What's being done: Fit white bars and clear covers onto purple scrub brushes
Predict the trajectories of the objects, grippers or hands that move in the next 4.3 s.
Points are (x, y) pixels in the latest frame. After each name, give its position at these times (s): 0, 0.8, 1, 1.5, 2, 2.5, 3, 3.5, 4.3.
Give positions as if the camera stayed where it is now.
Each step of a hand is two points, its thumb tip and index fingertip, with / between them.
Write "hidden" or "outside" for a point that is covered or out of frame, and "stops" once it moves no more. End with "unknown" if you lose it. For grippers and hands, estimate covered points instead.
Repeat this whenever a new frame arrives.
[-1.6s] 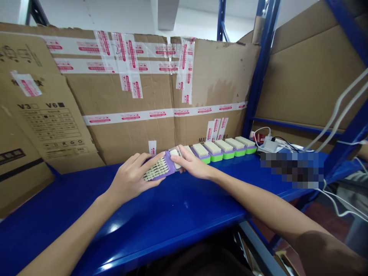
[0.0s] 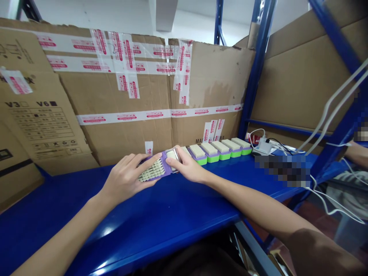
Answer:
purple scrub brush with white bar: (156, 166) (156, 165) (156, 166) (158, 166) (159, 165) (159, 165) (157, 164) (158, 167) (155, 156)
clear plastic cover: (173, 157) (174, 157) (174, 157) (176, 158) (177, 157) (177, 157) (175, 155) (175, 159) (179, 152)
left hand: (156, 173)/(161, 154) (155, 173)/(160, 154) (156, 173)/(161, 154) (158, 172)/(162, 152) (160, 172)/(163, 152) (161, 172)/(164, 152) (157, 172)/(161, 153) (158, 174)/(162, 156) (156, 165)/(143, 144)
right hand: (165, 159)/(171, 159) (166, 158)/(170, 157) (167, 158)/(171, 158) (169, 157)/(172, 157) (172, 156)/(174, 157) (172, 155)/(173, 157) (169, 156)/(173, 156) (167, 159)/(172, 157) (173, 150)/(176, 150)

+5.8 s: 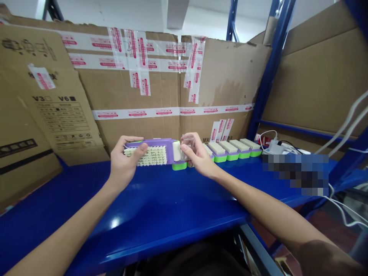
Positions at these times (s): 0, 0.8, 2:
purple scrub brush with white bar: (154, 152) (153, 151) (160, 158)
left hand: (146, 143)/(142, 141) (147, 141)/(143, 143) (157, 148)/(151, 147)
right hand: (182, 146)/(182, 140) (183, 143)/(181, 142) (177, 155)/(177, 142)

